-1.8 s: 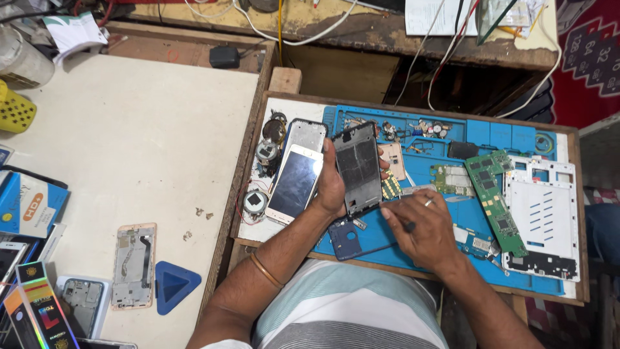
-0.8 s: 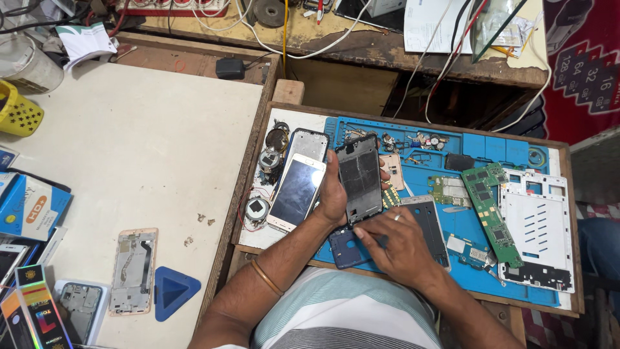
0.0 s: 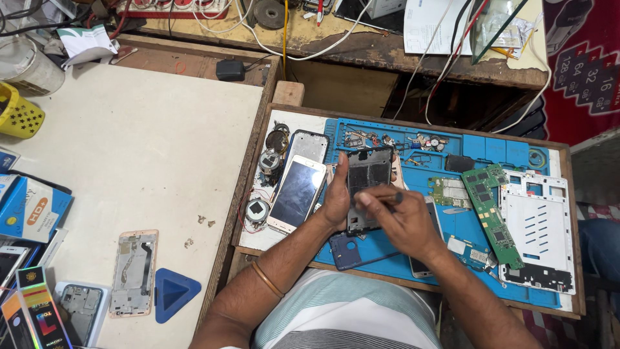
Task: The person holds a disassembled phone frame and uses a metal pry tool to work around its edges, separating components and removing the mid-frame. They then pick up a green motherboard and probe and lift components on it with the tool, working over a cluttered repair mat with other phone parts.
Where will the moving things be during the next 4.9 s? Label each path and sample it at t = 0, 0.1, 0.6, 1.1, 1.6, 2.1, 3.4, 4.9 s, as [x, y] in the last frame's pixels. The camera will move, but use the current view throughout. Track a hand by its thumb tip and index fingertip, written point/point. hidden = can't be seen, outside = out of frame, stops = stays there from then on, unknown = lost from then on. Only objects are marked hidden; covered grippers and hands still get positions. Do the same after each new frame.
metal pry tool: [380, 198] [383, 190] [394, 189] [408, 185] [406, 193] [402, 214] [384, 234] [361, 223]
right hand: [366, 200]/[359, 199] [369, 190]/[361, 186] [376, 179]/[374, 167] [391, 175]/[390, 163] [392, 182]/[390, 169] [388, 202]/[388, 192] [375, 229]/[378, 225] [350, 229]/[348, 228]

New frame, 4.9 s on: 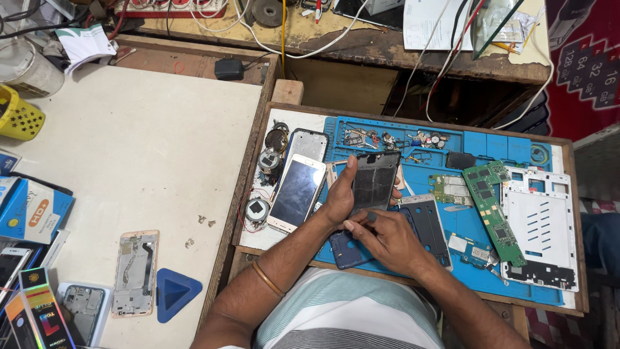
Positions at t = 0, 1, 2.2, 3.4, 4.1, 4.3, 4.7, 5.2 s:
black and gray phone mid-frame: [373, 188] [372, 188] [369, 197] [365, 188] [350, 177] [352, 178] [358, 182] [364, 186]
metal pry tool: [362, 221] [370, 211] [391, 189] [405, 197] [403, 235] [389, 240] [374, 233] [387, 200]
left hand: [349, 157]/[393, 169] [344, 155]/[393, 175] [351, 161]/[387, 176] [336, 152]/[384, 164] [311, 151]/[370, 155] [311, 154]/[370, 158] [320, 151]/[379, 157] [329, 151]/[384, 159]
right hand: [351, 227]/[349, 227] [357, 218]/[353, 221] [374, 184]/[371, 172] [391, 186]/[391, 173] [387, 228]/[384, 221] [374, 237]/[369, 229] [360, 235]/[355, 229] [372, 202]/[364, 189]

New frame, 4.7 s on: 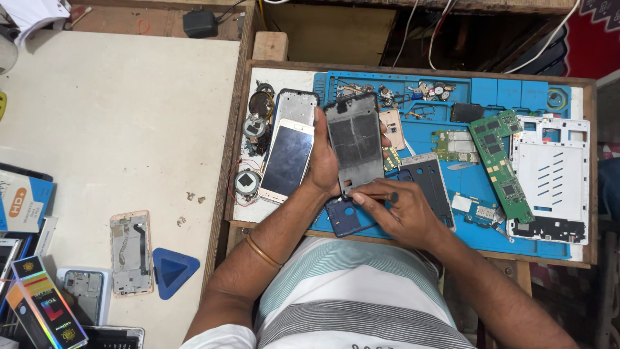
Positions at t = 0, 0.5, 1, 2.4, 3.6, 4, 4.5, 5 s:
metal pry tool: [374, 196] [386, 162] [371, 153] [393, 142] [397, 195] [383, 199] [363, 182] [369, 164]
left hand: [312, 112]/[377, 114] [322, 112]/[383, 116] [324, 113]/[379, 121] [327, 114]/[383, 119] [316, 113]/[373, 111] [321, 116]/[375, 114] [330, 114]/[389, 122] [332, 113]/[393, 131]
right hand: [360, 199]/[354, 193] [370, 164]/[361, 151] [354, 142]/[353, 123] [378, 131]/[377, 115] [384, 185]/[383, 175] [371, 195]/[377, 195] [350, 188]/[352, 193] [356, 169]/[350, 172]

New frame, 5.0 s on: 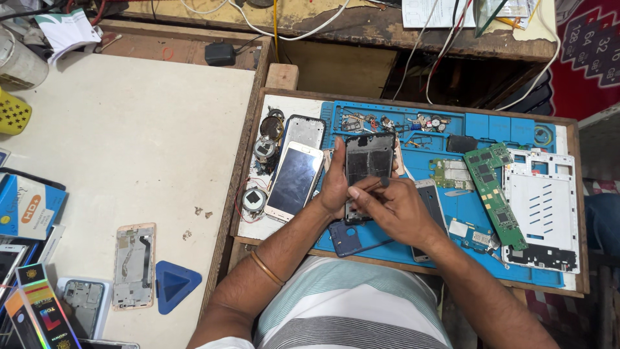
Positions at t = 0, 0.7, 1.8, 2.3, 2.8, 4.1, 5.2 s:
black and gray phone mid-frame: [368, 173] [374, 185] [404, 161] [404, 160] [401, 165] [394, 161] [389, 163]
metal pry tool: [370, 188] [403, 150] [435, 196] [434, 195] [421, 204] [415, 203] [414, 190]
left hand: [336, 139]/[393, 158] [350, 146]/[394, 162] [372, 151]/[393, 149] [379, 160]/[380, 139] [406, 209]/[394, 141] [402, 200]/[386, 139] [395, 202]/[387, 141]
right hand: [357, 193]/[351, 195] [385, 147]/[378, 142] [420, 181]/[412, 193] [417, 185]/[415, 185] [395, 211]/[407, 196] [394, 207]/[400, 196] [379, 217]/[404, 169]

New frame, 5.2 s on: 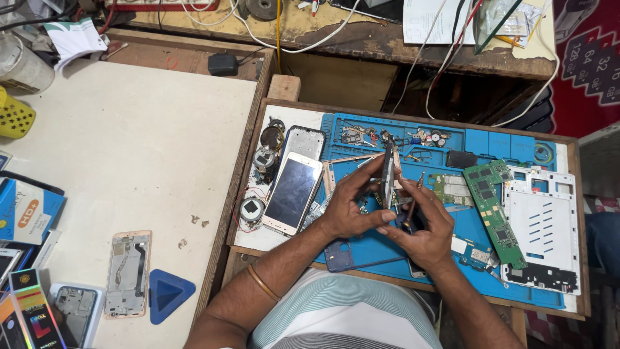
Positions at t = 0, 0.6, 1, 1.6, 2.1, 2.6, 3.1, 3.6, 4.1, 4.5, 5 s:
black and gray phone mid-frame: [388, 176] [395, 179] [400, 177] [394, 178] [358, 151] [360, 150] [359, 152] [359, 153] [367, 158] [378, 167] [390, 179]
metal pry tool: [413, 204] [408, 197] [409, 198] [406, 200] [423, 192] [420, 211] [429, 214] [429, 214] [418, 214] [418, 210] [428, 209]
left hand: [393, 216]/[387, 155] [394, 222]/[395, 164] [397, 227]/[397, 166] [393, 225]/[398, 168] [336, 156]/[375, 143] [333, 146]/[379, 145] [328, 147]/[380, 147] [331, 153]/[373, 149] [338, 150]/[387, 157] [351, 161]/[394, 172] [369, 182]/[398, 188]
right hand: [377, 231]/[404, 182] [380, 229]/[404, 179] [381, 230]/[402, 183] [377, 238]/[399, 185] [390, 214]/[419, 173] [409, 205]/[416, 188] [435, 211]/[420, 193] [421, 205]/[418, 195] [408, 210]/[411, 194] [408, 206]/[410, 191] [418, 203]/[420, 187]

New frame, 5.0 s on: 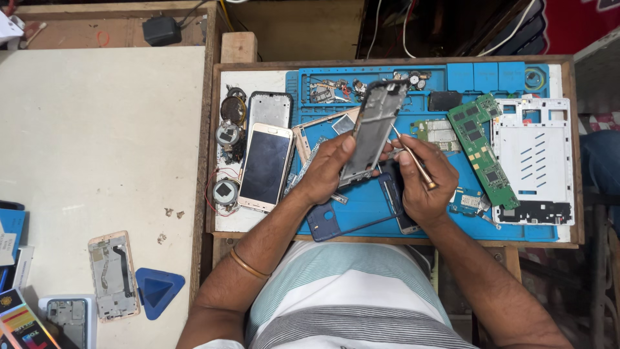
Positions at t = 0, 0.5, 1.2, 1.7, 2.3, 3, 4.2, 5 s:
black and gray phone mid-frame: [372, 133] [347, 121] [359, 124] [372, 133] [383, 134] [382, 134] [362, 126] [370, 123]
metal pry tool: [415, 159] [397, 176] [406, 162] [410, 161] [425, 157] [424, 154] [376, 190] [372, 175]
left hand: [349, 140]/[382, 141] [337, 129]/[356, 108] [362, 137]/[360, 122] [369, 148]/[371, 132] [363, 144]/[380, 133] [362, 142]/[381, 132] [333, 121]/[368, 113] [336, 114]/[385, 114]
right hand: [404, 154]/[404, 137] [383, 168]/[379, 160] [396, 160]/[396, 143] [400, 155]/[399, 141] [415, 151]/[413, 137] [413, 149]/[412, 135] [359, 191]/[352, 183] [354, 180]/[349, 176]

